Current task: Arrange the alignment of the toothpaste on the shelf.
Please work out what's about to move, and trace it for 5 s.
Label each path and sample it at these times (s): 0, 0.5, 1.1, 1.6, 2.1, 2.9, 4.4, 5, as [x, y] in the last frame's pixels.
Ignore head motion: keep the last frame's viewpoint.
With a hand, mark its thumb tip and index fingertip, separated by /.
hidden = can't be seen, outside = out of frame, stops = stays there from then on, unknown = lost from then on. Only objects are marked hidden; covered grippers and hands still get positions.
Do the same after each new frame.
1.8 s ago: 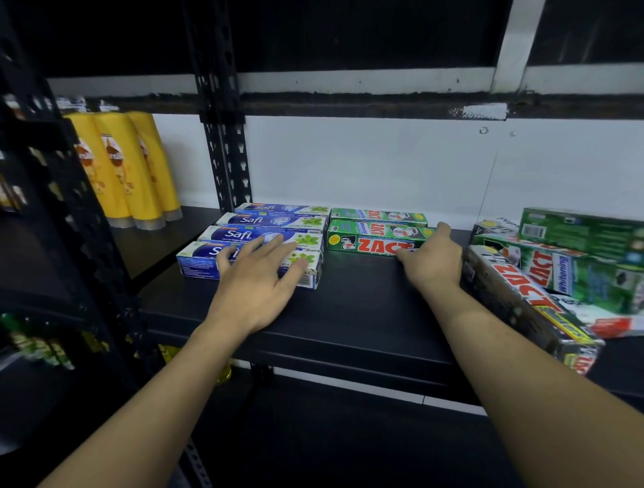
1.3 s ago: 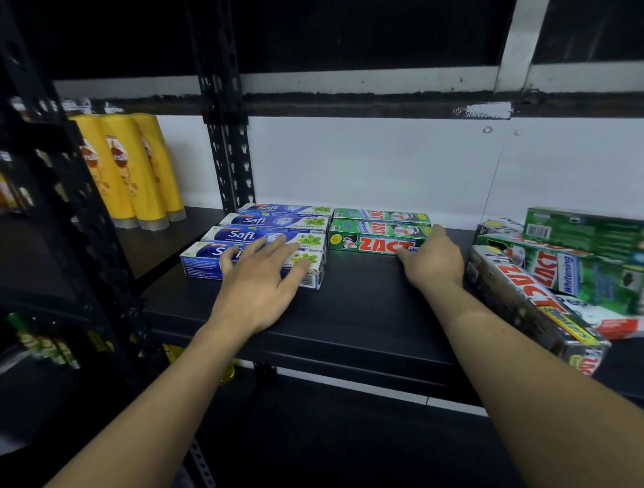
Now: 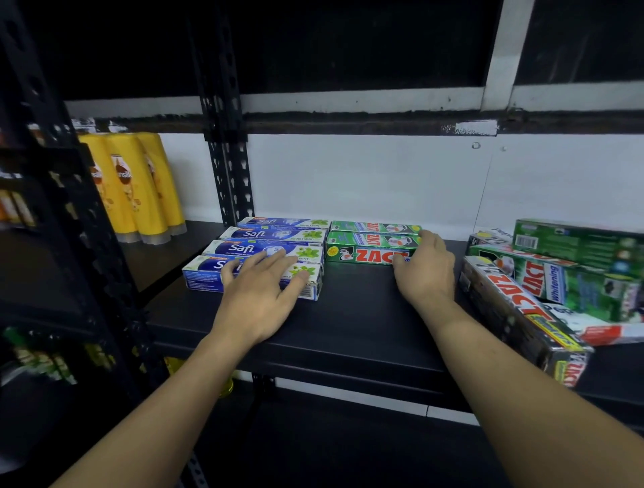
green Zact whitening toothpaste box: [582, 244] [582, 244] [563, 243] [557, 242] [438, 299] [397, 299] [373, 264] [371, 264]
left hand: [303, 269]/[299, 257] [309, 276]/[303, 260] [428, 314]/[413, 288] [426, 315]/[411, 292] [404, 298]/[400, 280] [423, 365]/[397, 306] [326, 270]/[308, 252] [335, 283]/[327, 260]
right hand: [402, 253]/[423, 232] [434, 224]/[428, 207] [629, 258]/[630, 225] [630, 257]/outside [463, 368]/[475, 289] [442, 362]/[435, 321] [393, 280]/[426, 244] [398, 276]/[436, 243]

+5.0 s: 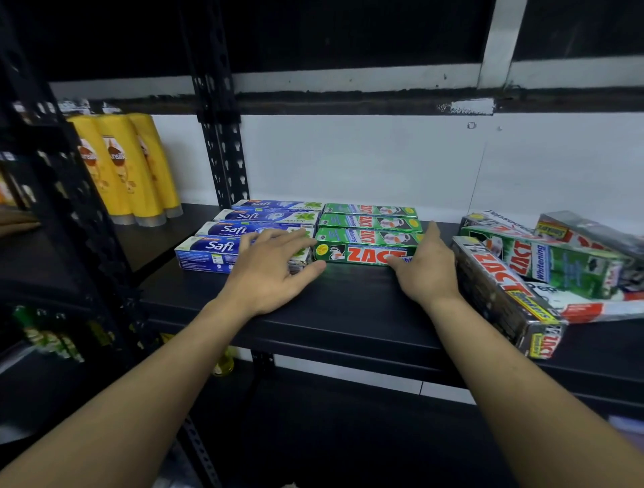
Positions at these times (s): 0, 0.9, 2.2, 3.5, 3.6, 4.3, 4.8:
left hand: [323, 262]/[317, 241] [324, 266]/[309, 234] [321, 261]/[299, 237] [322, 261]/[311, 237] [321, 261]/[312, 239] [328, 266]/[319, 242] [428, 293]/[418, 271]
right hand: [388, 256]/[427, 224] [389, 255]/[414, 222] [387, 257]/[410, 225] [382, 259]/[393, 230] [381, 260]/[395, 233] [397, 263]/[404, 222] [569, 281]/[570, 245]

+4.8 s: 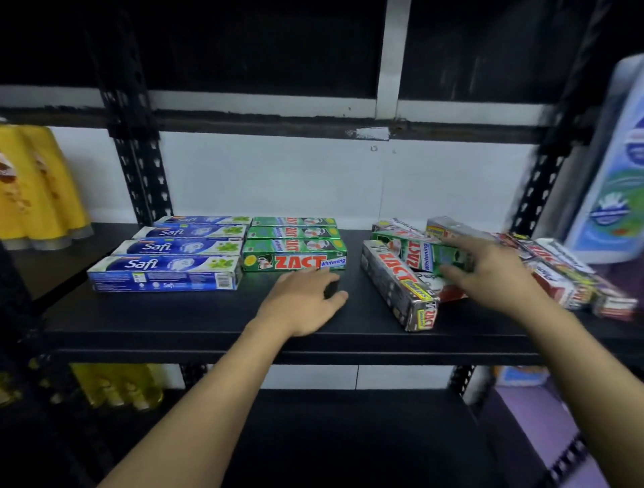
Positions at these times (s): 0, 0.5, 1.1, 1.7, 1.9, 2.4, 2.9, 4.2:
green Zact whitening toothpaste box: [423, 255] [440, 250] [340, 282] [313, 314] [315, 312] [306, 292] [309, 273] [302, 269]
left hand: [346, 290]/[339, 273] [348, 292]/[339, 277] [340, 300]/[294, 256] [348, 364]/[325, 310] [320, 362]/[309, 310] [267, 286]/[259, 260] [202, 260]/[207, 252] [219, 276]/[211, 252]
right hand: [444, 269]/[444, 242] [484, 253]/[482, 238] [380, 302]/[384, 284] [337, 353]/[325, 337] [339, 337]/[330, 318] [336, 297]/[333, 278] [328, 281]/[328, 265] [310, 280]/[318, 260]

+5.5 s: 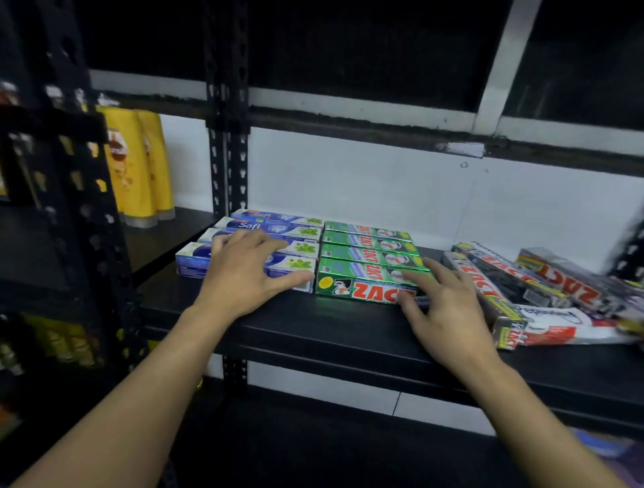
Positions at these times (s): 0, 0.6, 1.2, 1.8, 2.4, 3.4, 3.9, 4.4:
black Zact Smokers toothpaste box: [486, 297] [486, 297] [482, 289] [489, 287] [494, 284] [493, 290] [498, 291] [492, 295]
silver-grey Zact toothpaste box: [576, 281] [576, 281] [574, 288] [609, 288] outside outside stops
white and red Pepsodent toothpaste box: [563, 326] [548, 323] [564, 345] stops
white and red Pepsodent toothpaste box: hidden hidden hidden hidden hidden [576, 268] outside outside
left hand: [311, 272]/[289, 247] [522, 308]/[498, 274] [534, 327]/[521, 290] [530, 320]/[527, 282] [538, 316]/[534, 283] [525, 310]/[519, 287] [526, 310]/[515, 285] [421, 278]/[407, 266]
right hand: [403, 298]/[403, 276] [545, 339]/[529, 315] [630, 326]/[624, 313] outside outside [599, 282]/[590, 265] outside [509, 313]/[499, 299]

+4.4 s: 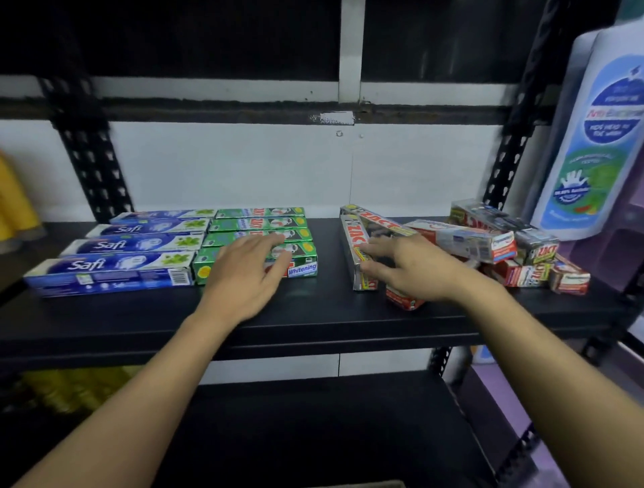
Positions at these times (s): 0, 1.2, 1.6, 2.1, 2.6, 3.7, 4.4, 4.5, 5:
black Zact Smokers toothpaste box: [358, 252] [335, 277] stops
black Zact Smokers toothpaste box: [380, 223] [376, 229] [380, 223] [360, 226] [349, 220] [359, 228] [366, 193] [369, 193] [361, 223]
right hand: [363, 265]/[363, 254] [366, 222]/[368, 214] [367, 212]/[378, 204] [378, 227]/[357, 221] [355, 223]/[348, 214] [331, 230]/[324, 212] [378, 168]/[388, 154] [380, 171]/[395, 164] [363, 226]/[375, 204]

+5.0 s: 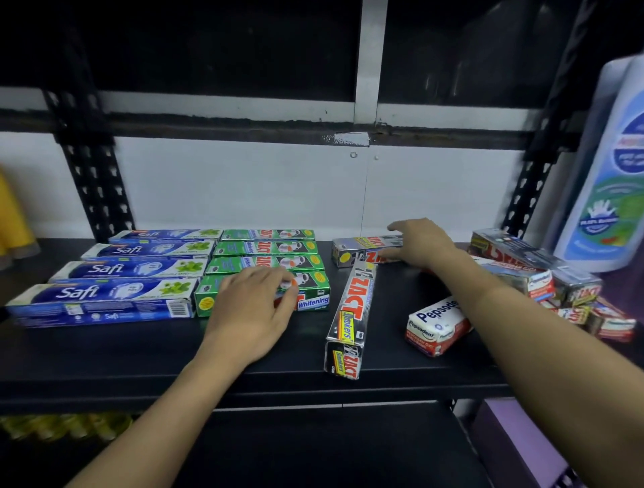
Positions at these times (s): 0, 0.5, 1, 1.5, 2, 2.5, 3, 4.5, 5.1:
black Zact Smokers toothpaste box: [351, 315] [351, 315] [351, 315] [351, 315] [369, 309] [373, 287] [370, 263] [361, 255] [363, 254]
black Zact Smokers toothpaste box: [374, 250] [359, 245] [351, 241] [354, 241] [359, 238] stops
left hand: [296, 285]/[295, 281] [294, 283]/[292, 266] [295, 282]/[295, 264] [295, 285]/[295, 268] stops
right hand: [377, 253]/[390, 229] [362, 241]/[363, 232] [350, 239]/[356, 230] [348, 245]/[351, 227] [381, 279]/[369, 258] [392, 276]/[382, 261] [378, 245]/[381, 248] [355, 250]/[357, 240] [358, 257]/[361, 242]

